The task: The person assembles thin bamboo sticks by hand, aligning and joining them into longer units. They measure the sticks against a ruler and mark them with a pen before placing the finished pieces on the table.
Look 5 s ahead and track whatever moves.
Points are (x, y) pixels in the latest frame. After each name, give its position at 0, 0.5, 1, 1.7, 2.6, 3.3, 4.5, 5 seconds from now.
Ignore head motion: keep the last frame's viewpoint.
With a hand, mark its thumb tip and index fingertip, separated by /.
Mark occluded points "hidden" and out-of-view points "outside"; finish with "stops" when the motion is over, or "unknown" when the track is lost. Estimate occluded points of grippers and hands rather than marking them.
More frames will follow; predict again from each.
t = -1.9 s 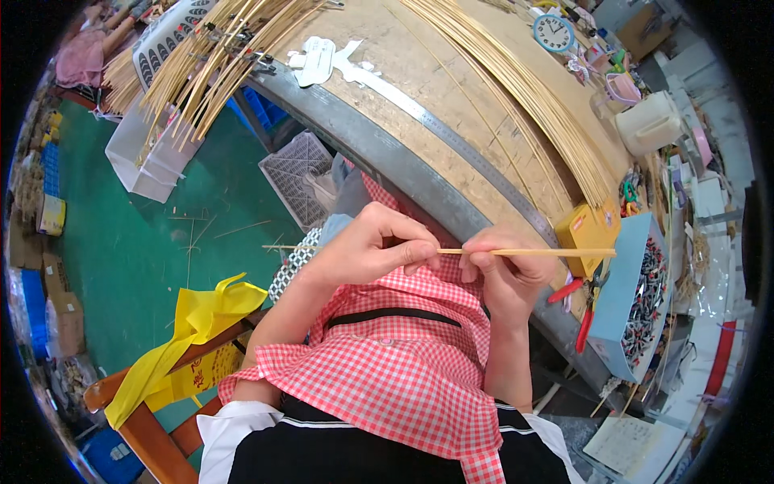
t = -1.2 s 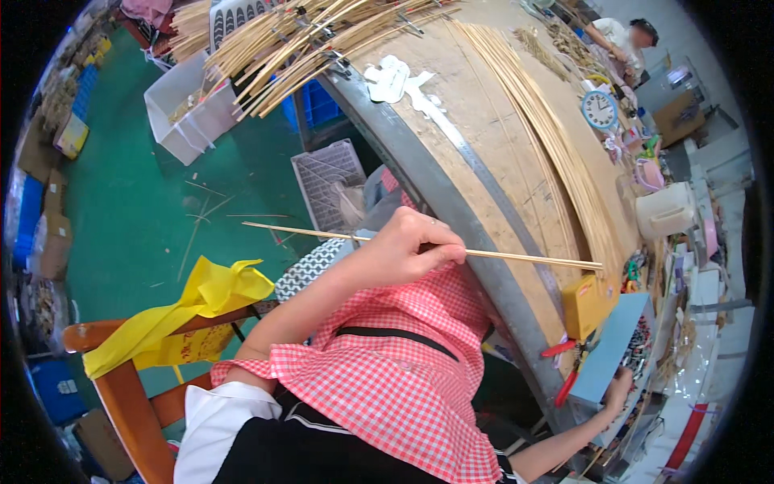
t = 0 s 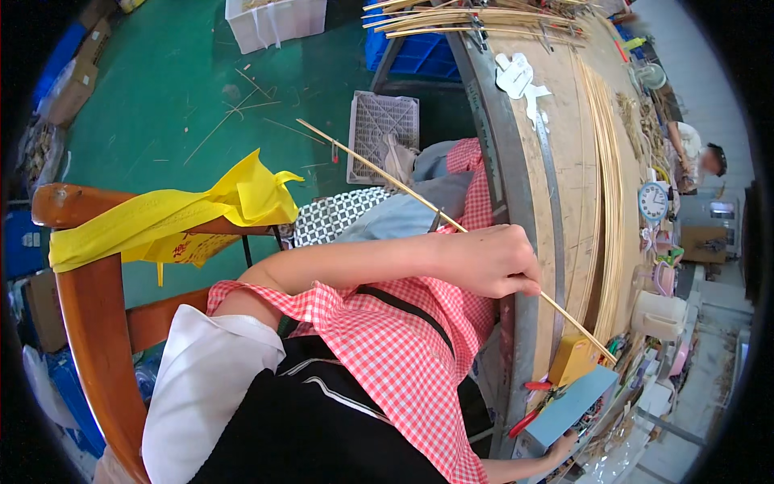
clipped bundle of bamboo sticks: (466, 232) (467, 241) (501, 247) (469, 249) (445, 209) (424, 215) (462, 247) (505, 236)
small metal clip: hidden (584, 404) (537, 290) (540, 312) (570, 256) hidden (627, 304) (576, 415)
left hand: (531, 295)/(528, 289) (530, 301)/(529, 295) (535, 275)/(538, 271) (530, 301)/(527, 297) (519, 244)/(515, 239) (500, 211)/(496, 202) (480, 149)/(488, 118) (460, 156)/(473, 141)
right hand: (566, 426)/(565, 428) (590, 404)/(596, 394) (525, 299)/(530, 287) (534, 318)/(540, 300) (590, 257)/(577, 252) (574, 209)/(559, 209) (642, 305)/(631, 298) (591, 417)/(588, 410)

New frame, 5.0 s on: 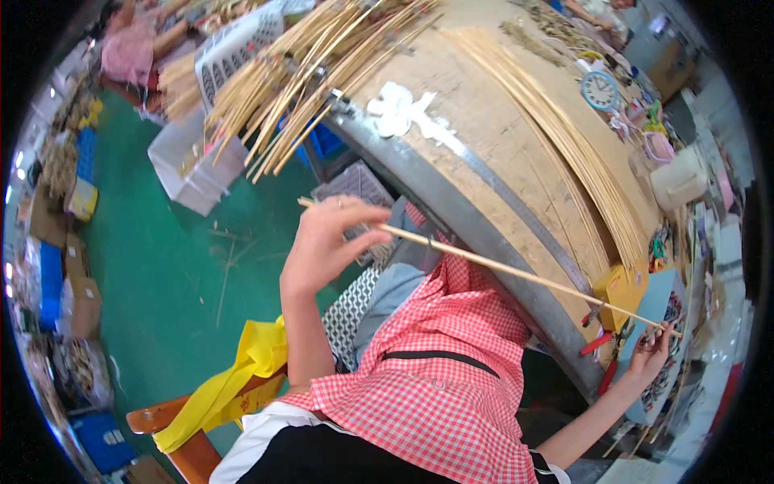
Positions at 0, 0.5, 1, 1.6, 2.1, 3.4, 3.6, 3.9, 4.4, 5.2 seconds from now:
clipped bundle of bamboo sticks: (472, 257) (334, 51) (324, 24) (297, 65) stops
bundle of thin bamboo sticks: hidden hidden hidden hidden (538, 138) (360, 188) (357, 190) (347, 171) (347, 189) (343, 166)
left hand: (381, 234)/(383, 215) (275, 144)/(275, 133) (239, 81)/(237, 72) (427, 236)/(432, 226) (433, 237)/(434, 231) (359, 188)/(375, 180) (359, 188)/(376, 177) (367, 194)/(384, 181) (366, 204)/(383, 195) (387, 206)/(400, 200)
right hand: (670, 327)/(663, 324) (651, 325)/(643, 312) (636, 310)/(629, 302) (573, 221)/(577, 220) (586, 220)/(584, 217) (467, 301)/(463, 300) (486, 293)/(483, 293) (480, 300)/(479, 297) (498, 286)/(497, 279) (563, 263)/(562, 261)

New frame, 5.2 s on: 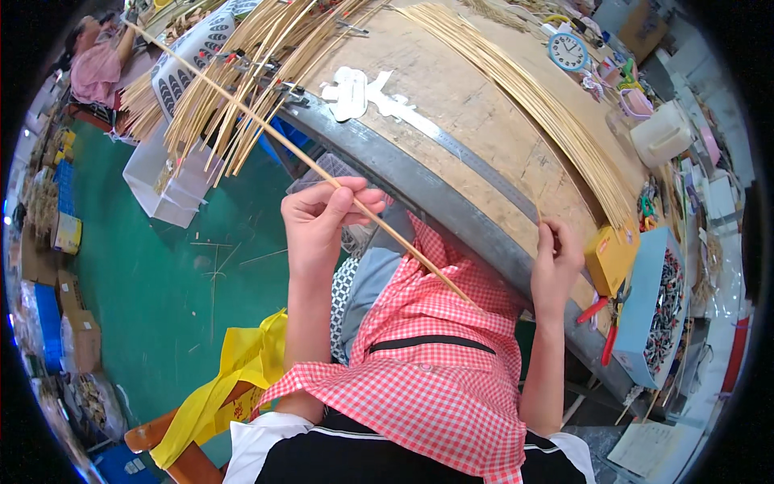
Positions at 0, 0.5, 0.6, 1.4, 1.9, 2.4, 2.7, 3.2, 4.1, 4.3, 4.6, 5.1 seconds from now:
bundle of thin bamboo sticks: (296, 152) (303, 158) (305, 159) (330, 147) (512, 144) (586, 130) (566, 139) (606, 116) (530, 58) (516, 65) (527, 60) (558, 111)
single thin bamboo stick: (484, 121) (367, 176) (365, 141) hidden hidden hidden hidden hidden hidden hidden hidden hidden
metal clip with black grips: hidden hidden hidden hidden hidden hidden hidden hidden hidden hidden (679, 289) (515, 216)
left hand: (345, 186)/(360, 180) (340, 179)/(357, 168) (338, 178)/(355, 167) (386, 201)/(398, 197) (468, 193)/(474, 156) (505, 193)/(510, 181) (484, 203)/(489, 194) (496, 182)/(500, 161) (410, 194)/(419, 198) (408, 196)/(418, 202) (407, 195)/(416, 200) (428, 210)/(435, 212)
right hand: (546, 228)/(546, 226) (486, 275)/(483, 268) (490, 273)/(487, 266) (441, 278)/(441, 261) (494, 198)/(489, 191) (544, 162)/(540, 154) (510, 182)/(511, 178) (511, 157)/(503, 162) (652, 301)/(659, 300) (658, 302)/(663, 304) (681, 293)/(683, 286) (519, 225)/(522, 216)

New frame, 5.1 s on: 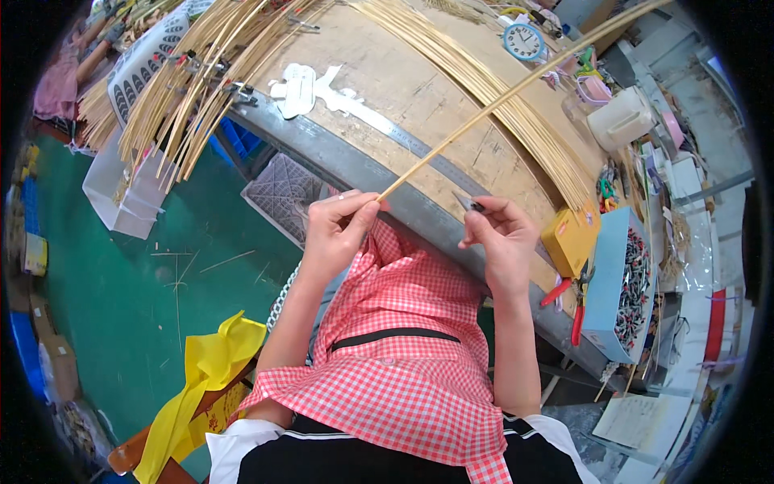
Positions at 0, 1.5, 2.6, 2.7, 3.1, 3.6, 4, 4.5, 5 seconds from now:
bundle of thin bamboo sticks: (508, 96) (536, 119) (496, 185) (500, 188) (505, 185) (518, 157) (489, 185) (518, 220) (482, 231)
metal clip with black grips: (467, 203) (449, 189) (394, 235) (399, 237) (389, 232) hidden hidden hidden hidden
left hand: (376, 203)/(383, 204) (392, 219)/(399, 218) (380, 223)/(384, 218) (382, 225)/(386, 219) (375, 224)/(380, 220) (401, 219)/(407, 201) (373, 230)/(377, 218) (295, 190)/(256, 133) (132, 220)/(92, 190)
right hand: (472, 212)/(474, 202) (455, 203)/(460, 195) (446, 200)/(438, 192) (425, 213)/(419, 204) (425, 206)/(415, 201) (351, 246)/(344, 239) (447, 207)/(441, 191) (466, 219)/(462, 217) (424, 239)/(424, 237)

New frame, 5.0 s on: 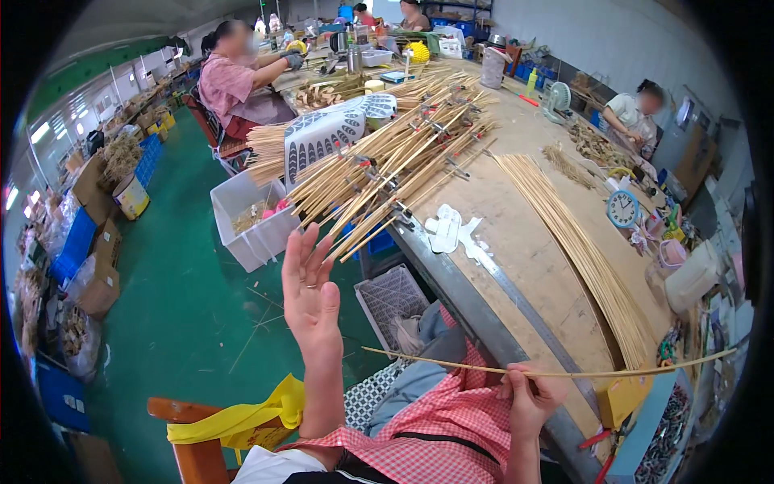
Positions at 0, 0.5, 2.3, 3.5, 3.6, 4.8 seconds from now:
bundle of thin bamboo sticks: (550, 374) (550, 375) (539, 315) (531, 309) (531, 310) (513, 320)
left hand: (332, 278)/(294, 233) (312, 290)/(286, 248) (471, 334)/(475, 340) (467, 330)/(470, 334) stops
right hand: (508, 371)/(509, 370) (504, 370)/(504, 370) (652, 422)/(659, 422) (667, 425)/(672, 429) (669, 426)/(673, 429) (531, 385)/(534, 376)

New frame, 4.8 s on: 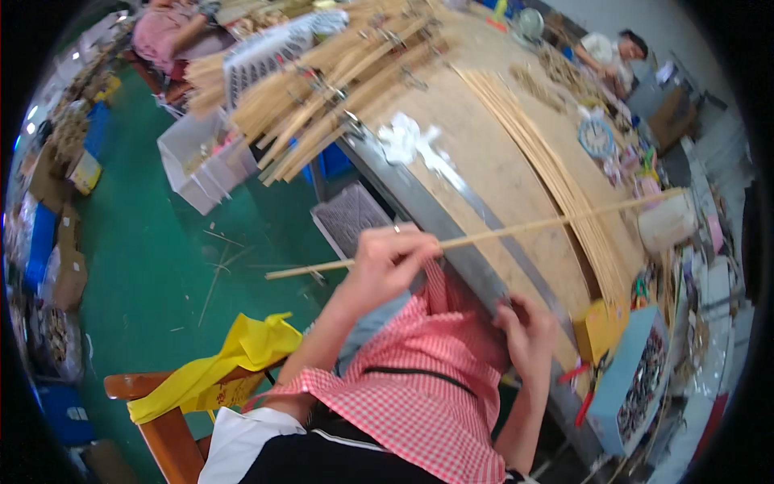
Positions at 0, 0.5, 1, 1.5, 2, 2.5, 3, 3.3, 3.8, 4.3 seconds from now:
bundle of thin bamboo sticks: (484, 236) (496, 258) (495, 268) (487, 264) (491, 273) (532, 284) (513, 265) (494, 287) (493, 302) (460, 275)
metal clip with black grips: (318, 276) (329, 276) (338, 279) (329, 276) (333, 276) hidden hidden hidden hidden hidden
metal clip with red grips: (507, 302) (471, 281) (474, 279) (478, 272) (460, 281) (453, 301) (411, 291) hidden hidden hidden
left hand: (431, 246)/(433, 247) (444, 264)/(448, 258) (446, 259)/(454, 259) (441, 268)/(448, 260) (447, 273)/(452, 269) (441, 284)/(449, 276) (450, 285)/(457, 273) (454, 293)/(462, 282) (458, 300)/(468, 292) (448, 282)/(446, 285)
right hand: (506, 311)/(510, 300) (466, 293)/(468, 279) (469, 291)/(470, 278) (473, 284)/(472, 274) (458, 293)/(458, 284) (492, 287)/(488, 279) (431, 294)/(427, 286) (527, 280)/(524, 275) (500, 301)/(500, 295) (651, 346)/(654, 344)

